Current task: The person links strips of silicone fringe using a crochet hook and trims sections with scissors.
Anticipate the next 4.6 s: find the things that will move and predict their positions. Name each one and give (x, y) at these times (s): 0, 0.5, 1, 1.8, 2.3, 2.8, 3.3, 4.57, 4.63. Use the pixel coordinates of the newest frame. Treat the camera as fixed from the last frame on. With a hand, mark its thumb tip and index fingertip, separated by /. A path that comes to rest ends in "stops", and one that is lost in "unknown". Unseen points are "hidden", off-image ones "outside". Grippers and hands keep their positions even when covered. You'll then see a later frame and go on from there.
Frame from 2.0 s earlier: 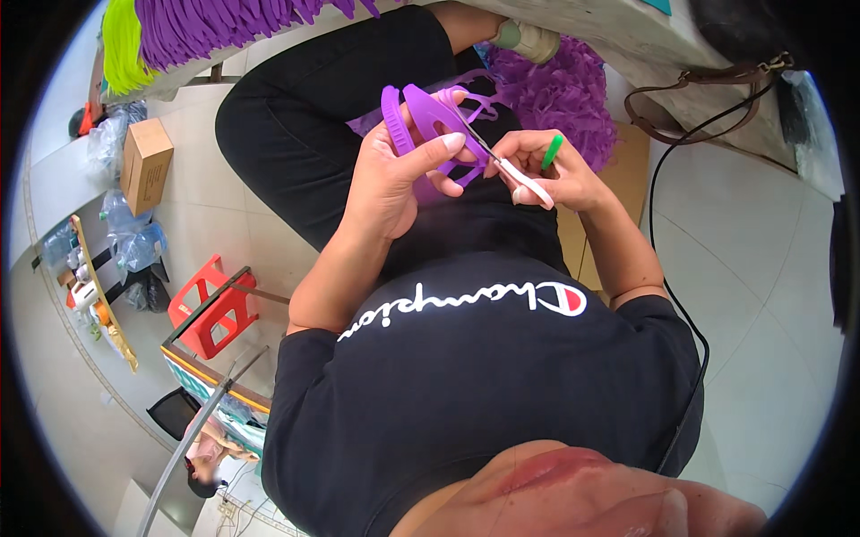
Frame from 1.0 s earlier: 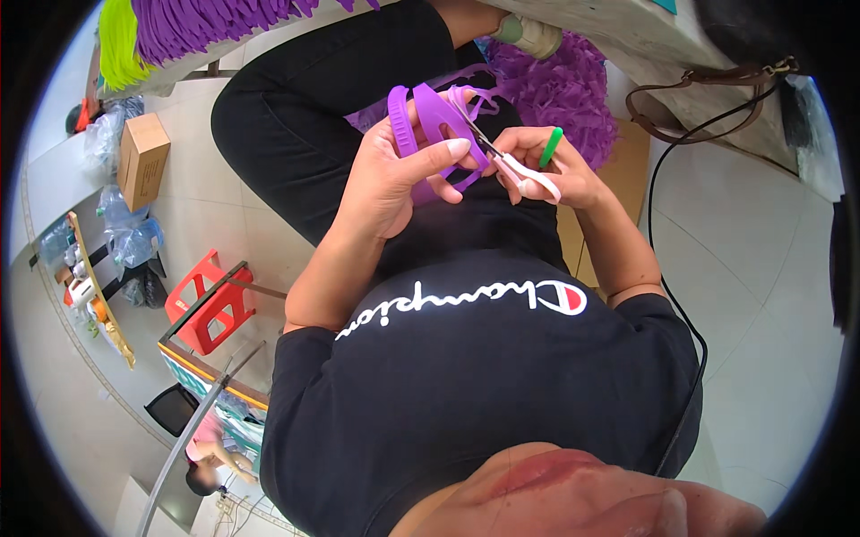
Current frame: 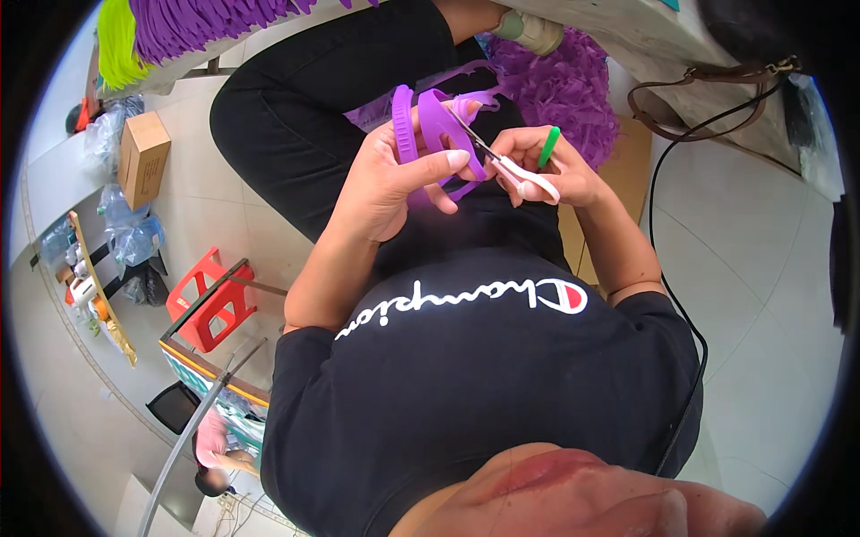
pink-handled scissors: (507, 162) (502, 161) (511, 100) (616, 2) outside stops
green-handled crochet hook: (548, 146) (552, 146) (527, 106) (626, 27) (454, 50) (634, 84) (428, 112) hidden hidden
single purple silicone strap: (435, 126) (433, 124) (443, 126) (315, 128) (284, 172) (301, 144) (393, 149) hidden hidden
left hand: (467, 155)/(468, 107) (465, 155)/(467, 107) (470, 164)/(473, 111) (258, 116)/(319, 104) (226, 187)/(275, 145) (288, 114)/(299, 109) (436, 180)/(441, 181) (167, 13)/(162, 11) (173, 12)/(166, 11)
right hand: (516, 194)/(493, 173) (516, 196)/(493, 174) (495, 114)/(506, 81) (605, 8)/outside (450, 59)/(457, 39) (621, 83)/(629, 80) (381, 151)/(391, 141) unknown

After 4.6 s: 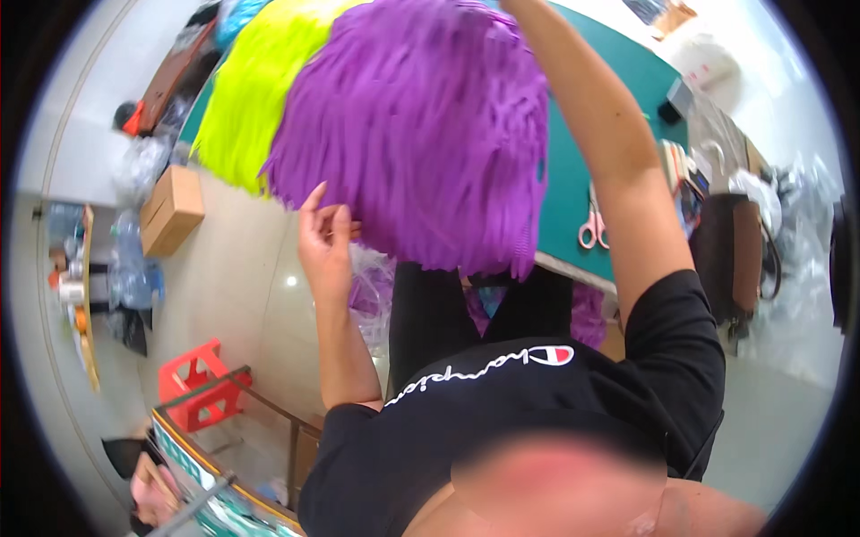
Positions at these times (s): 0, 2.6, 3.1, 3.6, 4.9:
green-handled crochet hook: hidden hidden hidden (770, 394) (597, 239)
bundle of purple silicone sheets: (372, 289) (372, 289) (372, 289) (372, 289) (369, 309)

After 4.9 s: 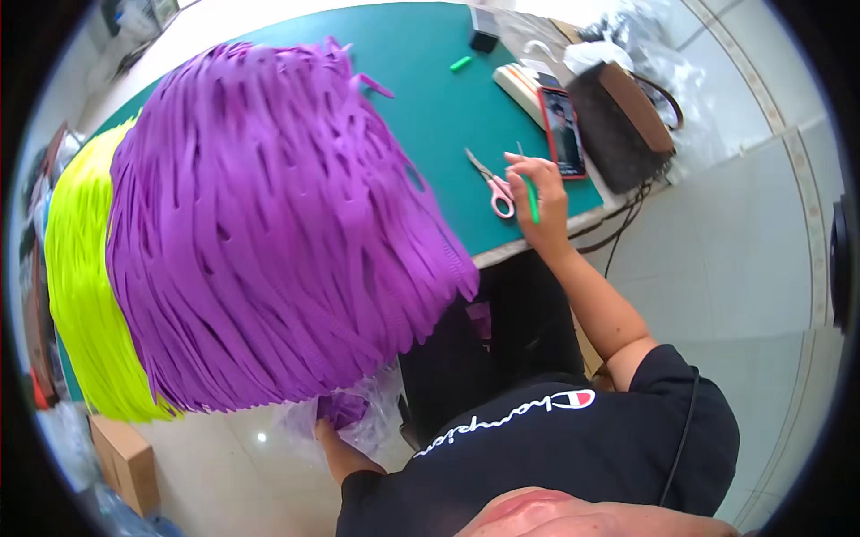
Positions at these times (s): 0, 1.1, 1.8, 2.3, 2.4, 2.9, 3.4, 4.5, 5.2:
green-handled crochet hook: (531, 197) (524, 198) (532, 187) (517, 364) (425, 412) (554, 306) (592, 286) (571, 326) (614, 307)
purple silicone sheet of joined straps: hidden hidden hidden hidden hidden (482, 393) (508, 371) (481, 374) (528, 414)
bundle of purple silicone sheets: (343, 408) (321, 420) (305, 468) (328, 487) (351, 498) (340, 493) (345, 414) (351, 410) (351, 410)
left hand: (327, 413)/(320, 415) (288, 445)/(283, 441) (251, 498)/(258, 495) (267, 500)/(267, 493) (285, 516)/(281, 506) (303, 515)/(268, 495) (381, 428)/(371, 450) (393, 418)/(399, 404) (473, 530)/(431, 502)
right hand: (516, 173)/(518, 169) (513, 176)/(511, 178) (514, 165)/(504, 167) (473, 379)/(464, 367) (404, 435)/(411, 419) (528, 336)/(551, 314) (564, 289)/(586, 284) (558, 342)/(566, 322) (600, 328)/(604, 310)

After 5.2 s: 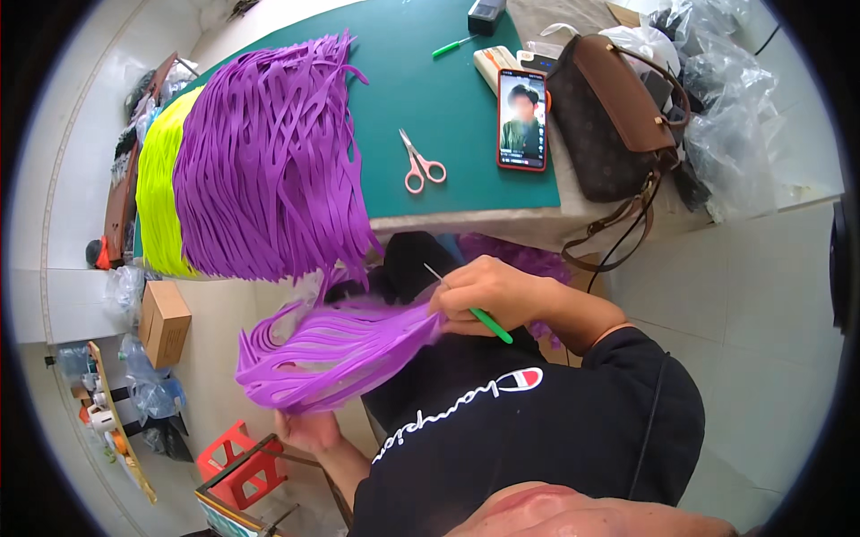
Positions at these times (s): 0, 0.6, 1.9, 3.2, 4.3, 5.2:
green-handled crochet hook: (481, 315) (488, 282) (472, 356) (570, 336) (574, 436) (491, 350)
purple silicone sheet of joined straps: (339, 352) (410, 366) (417, 384) (457, 343) (454, 345) (443, 387)
left hand: (280, 415)/(269, 375) (339, 391)/(339, 359) (377, 423)/(389, 359) (382, 343)/(398, 314) (377, 348)/(386, 320) (389, 394)/(399, 371)
right hand: (448, 326)/(460, 311) (458, 282)/(473, 282) (442, 380)/(468, 355) (521, 333)/(557, 331) (579, 490)/(579, 456) (459, 370)/(490, 344)

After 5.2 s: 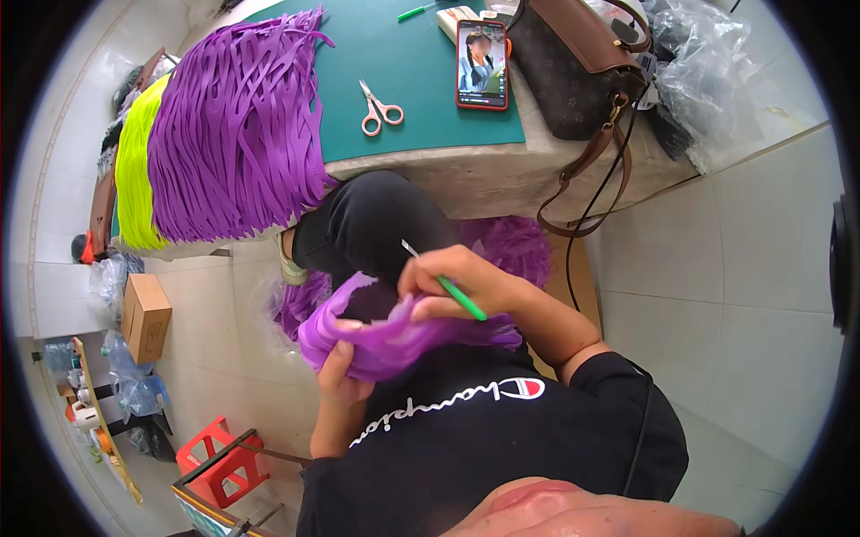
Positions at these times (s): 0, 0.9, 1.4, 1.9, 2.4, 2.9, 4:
green-handled crochet hook: (451, 289) (445, 275) (437, 272) (443, 257) (419, 301) (440, 281) (441, 288)
purple silicone sheet of joined straps: (396, 336) (389, 302) (385, 310) (393, 310) stops
left hand: (337, 345)/(348, 317) (360, 292)/(340, 253) (365, 294)/(363, 276) (368, 294)/(360, 277) (364, 294)/(353, 270) (371, 293)/(368, 271) (370, 284)/(363, 270)
right hand: (414, 313)/(451, 283) (407, 277)/(405, 266) (401, 285)/(400, 280) (408, 270)/(405, 265) (385, 281)/(384, 268) (394, 266)/(402, 264) (399, 285)/(402, 277)

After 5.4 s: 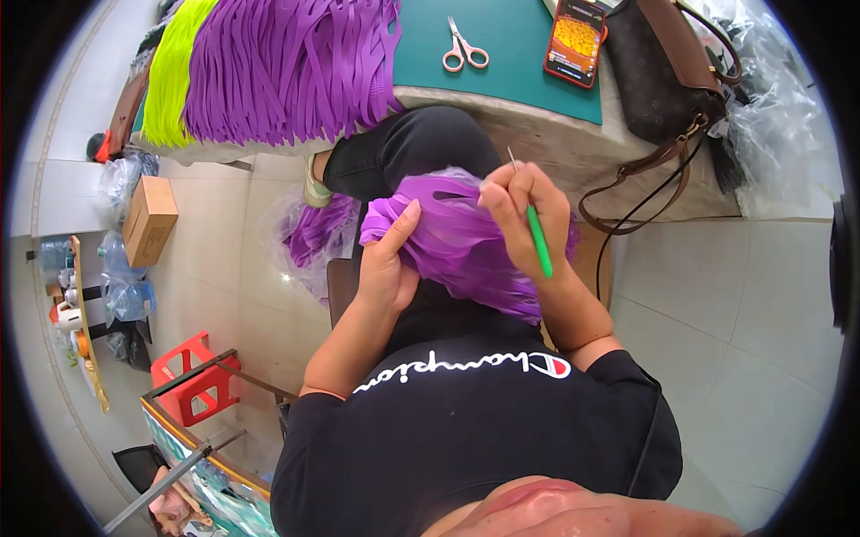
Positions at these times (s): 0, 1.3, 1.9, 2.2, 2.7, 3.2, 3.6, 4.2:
green-handled crochet hook: (536, 231) (708, 251) (590, 115) (529, 203) (583, 90) (528, 214) (498, 215) (498, 210)
purple silicone sheet of joined straps: (454, 242) (459, 234) (463, 230) (466, 239) (462, 228) (456, 234) (438, 231) (439, 233)
thin purple silicone scrap: (489, 192) (728, 198) hidden hidden hidden hidden hidden hidden
left hand: (421, 209)/(427, 192) (363, 194)/(386, 181) (388, 224)/(403, 200) (409, 241)/(415, 210) (393, 218)/(404, 197) (423, 219)/(419, 197) (419, 221)/(414, 198) (416, 218)/(412, 200)
right hand: (472, 194)/(507, 205) (696, 209)/(697, 214) (565, 87)/(589, 92) (484, 206)/(518, 184) (561, 60)/(591, 67) (488, 199)/(492, 195) (457, 213)/(458, 208) (457, 212)/(457, 207)

